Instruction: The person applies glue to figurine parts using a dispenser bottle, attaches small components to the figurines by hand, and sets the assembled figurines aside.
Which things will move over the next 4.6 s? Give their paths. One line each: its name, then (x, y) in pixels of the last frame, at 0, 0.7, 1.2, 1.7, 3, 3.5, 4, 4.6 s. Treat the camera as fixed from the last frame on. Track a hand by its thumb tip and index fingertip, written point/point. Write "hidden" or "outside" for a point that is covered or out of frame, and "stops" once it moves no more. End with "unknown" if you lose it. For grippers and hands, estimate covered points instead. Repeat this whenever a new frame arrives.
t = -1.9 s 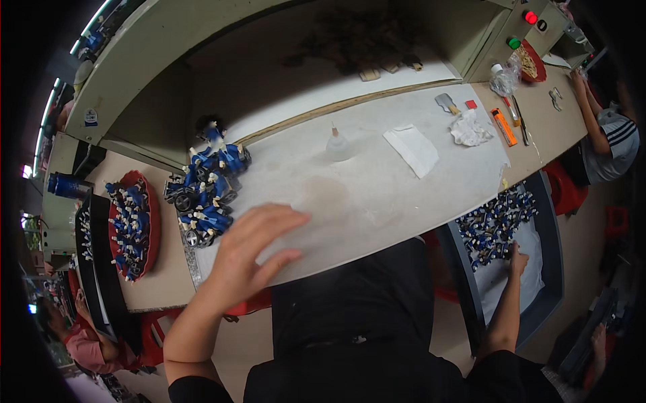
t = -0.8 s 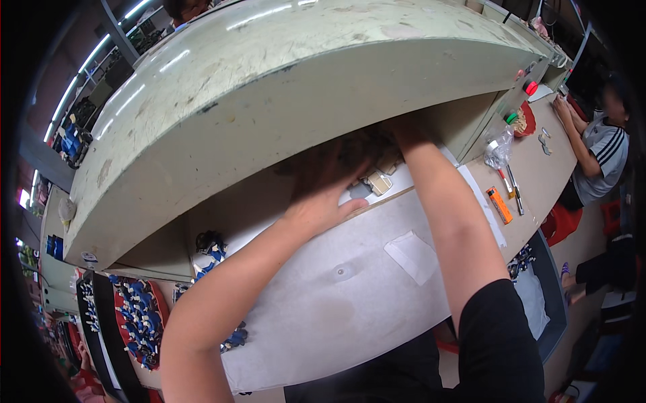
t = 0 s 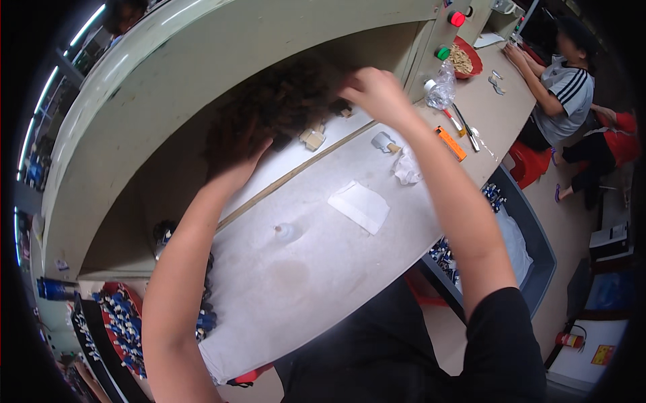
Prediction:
blue wheelchair figurine: (165, 235) (165, 235) (172, 230) (263, 290) (293, 299) stops
translucent glue bottle: (287, 233) (287, 233) (287, 233) (339, 255) (340, 334) (339, 334) (340, 334) (345, 337)
pile of gray and tan pieces: (283, 106) (262, 114) (241, 143) (241, 143) hidden hidden hidden hidden
left hand: (271, 146)/(253, 114) (208, 199)/(203, 171) (168, 233)/(166, 214) (277, 305)/(257, 285) (297, 313)/(278, 296) (298, 314)/(279, 297) unknown
right hand: (342, 93)/(353, 91) (295, 122)/(292, 92) (302, 213)/(294, 175) (344, 258)/(341, 227) (336, 339)/(350, 325) (333, 339)/(348, 326) (335, 338)/(350, 325) (340, 341)/(355, 329)

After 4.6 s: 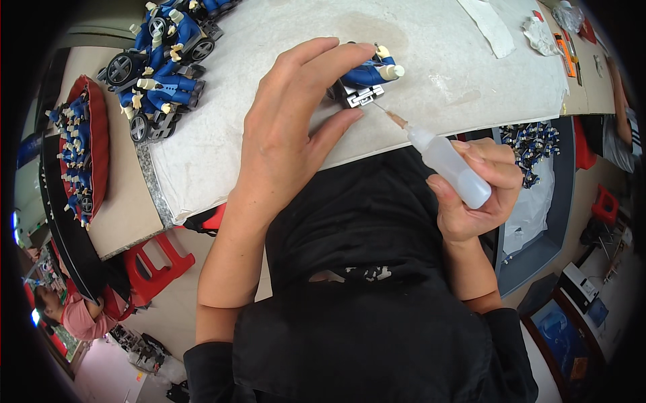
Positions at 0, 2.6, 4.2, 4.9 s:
blue wheelchair figurine: (364, 77) hidden (350, 79) (350, 76)
translucent glue bottle: (449, 166) (438, 162) (428, 11) (428, 11)
right hand: (412, 178)/(472, 157) (404, 174)/(458, 152) outside unknown

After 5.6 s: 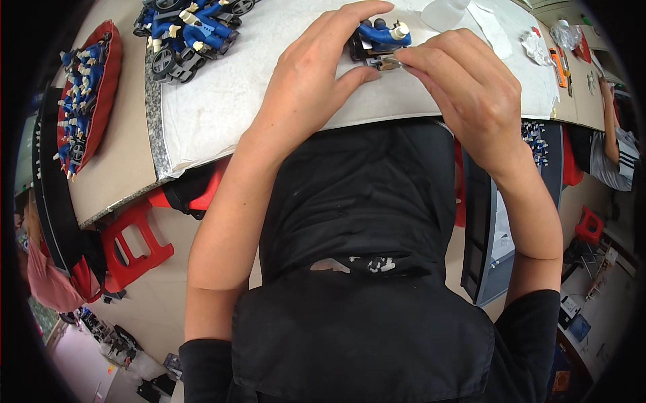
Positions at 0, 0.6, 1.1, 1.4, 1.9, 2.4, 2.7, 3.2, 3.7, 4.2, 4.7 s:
blue wheelchair figurine: (378, 40) (379, 39) (378, 40) (384, 38) (372, 37) (374, 39) (381, 49) (468, 134) (468, 189) (451, 211) (424, 216)
gray backrest piece with tan tab: (392, 62) (386, 60) (384, 61) (385, 58) (387, 55) (389, 52) (382, 60) (475, 135) (476, 183) (460, 205) (426, 216)
left hand: (376, 69)/(384, 6) (379, 70)/(388, 4) (379, 67)/(387, 6) (384, 57)/(385, 3) (376, 53)/(380, 6) (378, 60)/(361, 2) (380, 77)/outside (290, 32)/(324, 61) (507, 107)/(499, 116) (469, 136)/(472, 145) (418, 144)/(433, 155)
right hand: (416, 69)/(407, 50) (412, 67)/(401, 49) (408, 66)/(399, 52) (407, 64)/(398, 49) (406, 44)/(404, 39) (393, 33)/(378, 0) (396, 61)/(379, 7) (471, 147)/(463, 121) (482, 192)/(459, 174) (462, 212)/(432, 204) (416, 226)/(408, 212)

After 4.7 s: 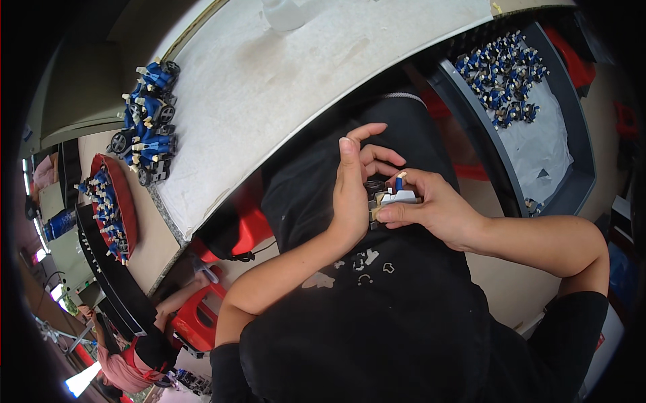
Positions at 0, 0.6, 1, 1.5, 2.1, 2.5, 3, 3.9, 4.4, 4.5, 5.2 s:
blue wheelchair figurine: (391, 199) (475, 79) (473, 66) (463, 93) (447, 93) (399, 186) (386, 230) (388, 216) (356, 153) (341, 137) (271, 116)
gray backrest piece with tan tab: (396, 198) (489, 79) (482, 67) (471, 93) (458, 94) (411, 182) (397, 226) (401, 210) (366, 145) (352, 130) (269, 113)
folded white tissue: outside outside (441, 43) (441, 68) outside stops
left hand: (339, 139)/(384, 132) outside (444, 30)/(434, 26) (436, 59)/(440, 48) (402, 68)/(395, 35) (382, 214)/(401, 147) (373, 260)/(397, 213) (375, 251)/(400, 194) (368, 201)/(350, 144) (362, 183)/(330, 131) (299, 129)/(240, 97)
right hand: (381, 214)/(379, 201) (475, 75)/(472, 72) (469, 59)/(472, 61) (455, 83)/(462, 84) (445, 88)/(443, 87) (396, 201)/(384, 175) (383, 245)/(381, 225) (385, 233)/(384, 210) (371, 175)/(364, 126) (364, 162)/(357, 114) outside

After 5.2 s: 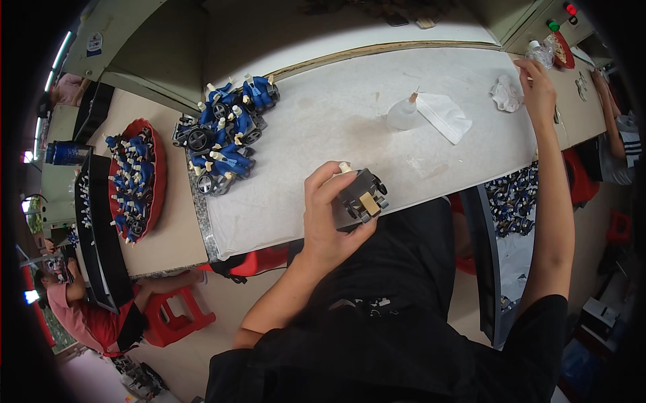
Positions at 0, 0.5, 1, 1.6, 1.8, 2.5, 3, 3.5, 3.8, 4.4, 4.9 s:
blue wheelchair figurine: (358, 193) (358, 187) (358, 189) (341, 182) (349, 185) (343, 181) (356, 186) stops
gray backrest piece with tan tab: (358, 190) (359, 185) (368, 188) (336, 179) (348, 178) (348, 179) (359, 179) (365, 190) stops
slim dark metal tool: (552, 100) (552, 100) (552, 100) (552, 100) (553, 98) (497, 154) (390, 205) (383, 207) stops
left hand: (368, 209)/(349, 172) (368, 203)/(351, 168) (370, 203)/(360, 174) (354, 200)/(321, 165) (366, 196)/(334, 163) (360, 194)/(332, 167) (378, 213)/(351, 157) (376, 211)/(361, 174) (378, 211)/(362, 174) (377, 213)/(363, 176) (371, 209)/(358, 172)
right hand: (522, 70)/(518, 61) (423, 197)/(423, 190) (394, 209)/(393, 202) (506, 94)/(509, 91) (554, 88)/(561, 85) (497, 172)/(495, 149) (410, 210)/(398, 197) (396, 217)/(389, 204) (395, 217)/(389, 204) unknown

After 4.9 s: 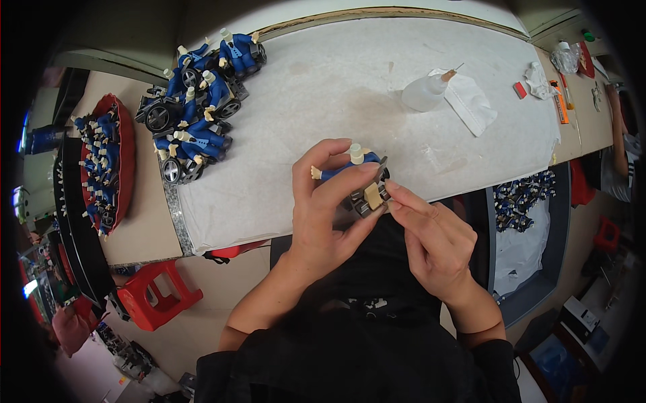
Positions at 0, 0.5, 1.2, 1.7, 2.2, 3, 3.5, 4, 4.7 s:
blue wheelchair figurine: (356, 180) (341, 185) (342, 188) (341, 187) (341, 186) (339, 185) (348, 182) (331, 167) (350, 162)
gray backrest piece with tan tab: (371, 184) (358, 191) (360, 193) (361, 192) (360, 192) (358, 192) (367, 189) (330, 165) (351, 162)
slim dark metal tool: (389, 203) (391, 209) (379, 201) (379, 200) (378, 199) (376, 199) (383, 199) (570, 104) (575, 119)
left hand: (372, 203)/(364, 163) (376, 195)/(351, 188) (375, 195)/(355, 194) (372, 194)/(355, 194) unknown
right hand: (401, 217)/(396, 203) (400, 225)/(395, 211) (398, 220)/(391, 205) (394, 221)/(387, 201) (392, 221)/(385, 202) (393, 220)/(386, 201) (400, 220)/(393, 203) (568, 106)/(567, 93) (521, 90)/(521, 81)

